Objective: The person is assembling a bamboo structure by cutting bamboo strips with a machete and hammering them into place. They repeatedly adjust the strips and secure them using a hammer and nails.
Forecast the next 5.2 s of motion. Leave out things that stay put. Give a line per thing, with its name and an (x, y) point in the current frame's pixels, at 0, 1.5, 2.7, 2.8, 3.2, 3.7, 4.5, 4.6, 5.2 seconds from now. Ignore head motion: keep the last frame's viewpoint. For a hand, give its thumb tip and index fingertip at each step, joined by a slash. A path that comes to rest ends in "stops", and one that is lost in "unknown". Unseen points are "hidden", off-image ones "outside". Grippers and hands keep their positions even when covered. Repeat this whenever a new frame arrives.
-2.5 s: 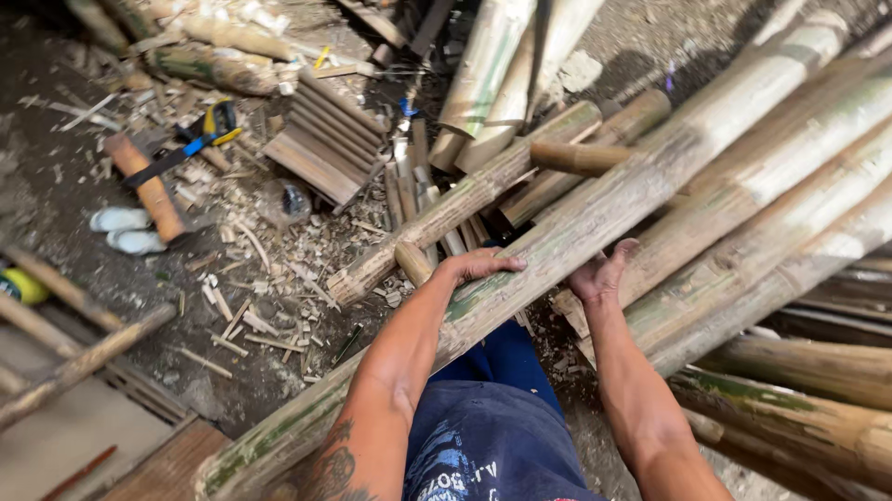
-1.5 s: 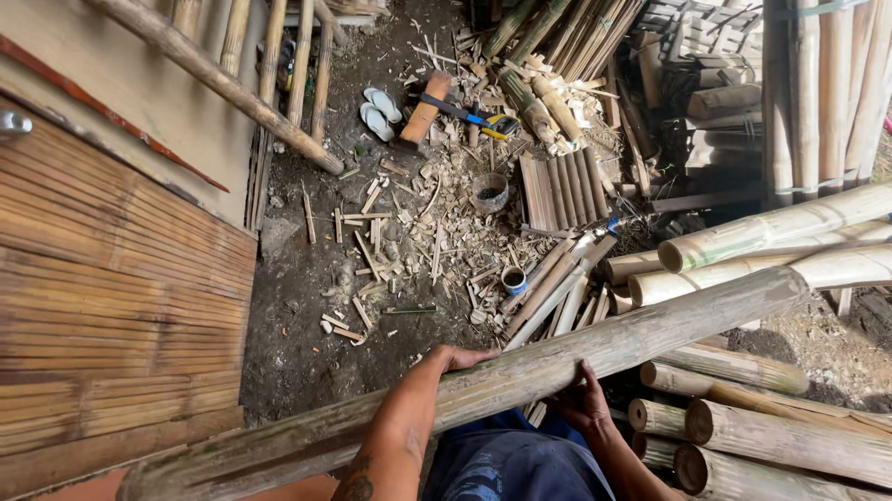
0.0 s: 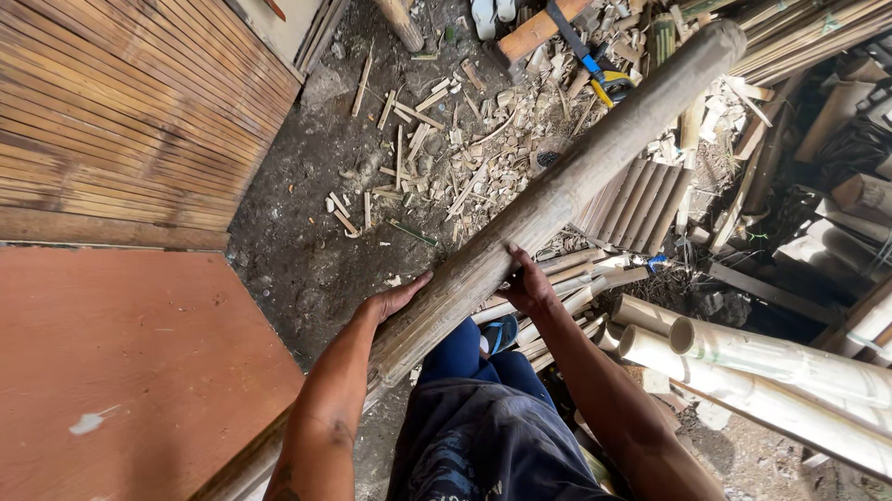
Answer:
bamboo frame with two crosspieces: (474, 271) (425, 190) stops
left hand: (429, 275)/(426, 275) (381, 158)/(361, 161) (436, 340)/(427, 338) (434, 351)/(423, 350) (372, 443)/(376, 435) outside outside outside outside
right hand: (514, 247)/(503, 245) (486, 186)/(484, 193) (509, 235)/(505, 234) (500, 244)/(497, 243) (424, 339)/(423, 337) (311, 438)/(313, 432) outside outside outside

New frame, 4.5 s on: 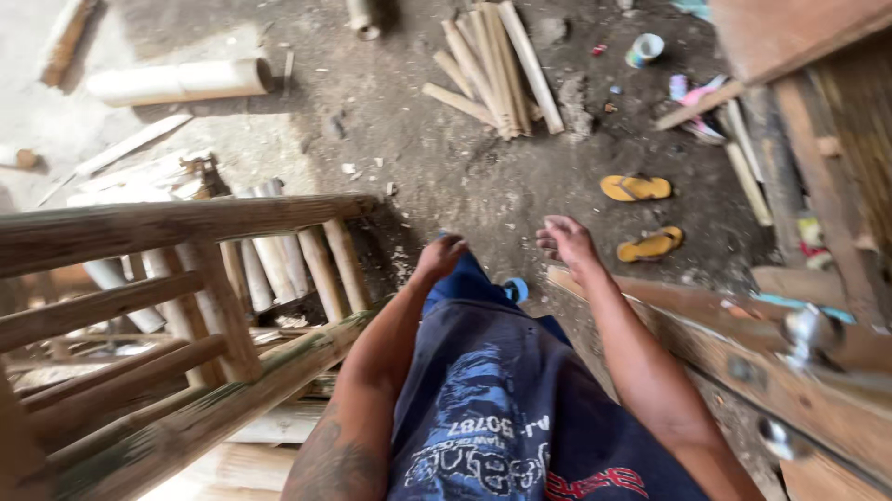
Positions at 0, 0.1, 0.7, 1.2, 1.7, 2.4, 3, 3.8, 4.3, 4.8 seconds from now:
left hand: (466, 240)/(462, 235) (460, 226)/(456, 223) (354, 73)/(358, 80) (426, 29)/(427, 45) (446, 35)/(443, 49) (463, 101)/(452, 114) (484, 84)/(472, 98) (478, 69)/(473, 89) (480, 74)/(461, 78) (475, 75)/(462, 77)
right hand: (550, 223)/(546, 219) (538, 212)/(534, 208) (461, 119)/(460, 120) (467, 74)/(463, 77) (448, 61)/(446, 69) (515, 76)/(534, 77) (515, 66)/(525, 75) (497, 83)/(509, 94) (499, 84)/(510, 100) (486, 81)/(500, 95)

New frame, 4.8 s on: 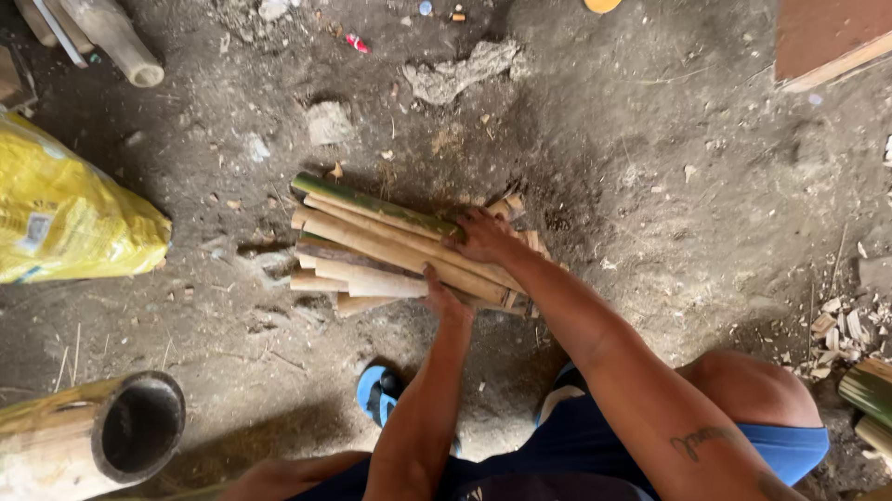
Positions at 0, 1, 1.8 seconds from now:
bundle of short bamboo strips: (411, 250) (416, 264) (446, 345)
left hand: (427, 265)/(418, 287) (406, 297)/(426, 293) (434, 370)/(466, 399)
right hand: (440, 241)/(452, 215) (449, 286)/(454, 261) (455, 368)/(474, 388)

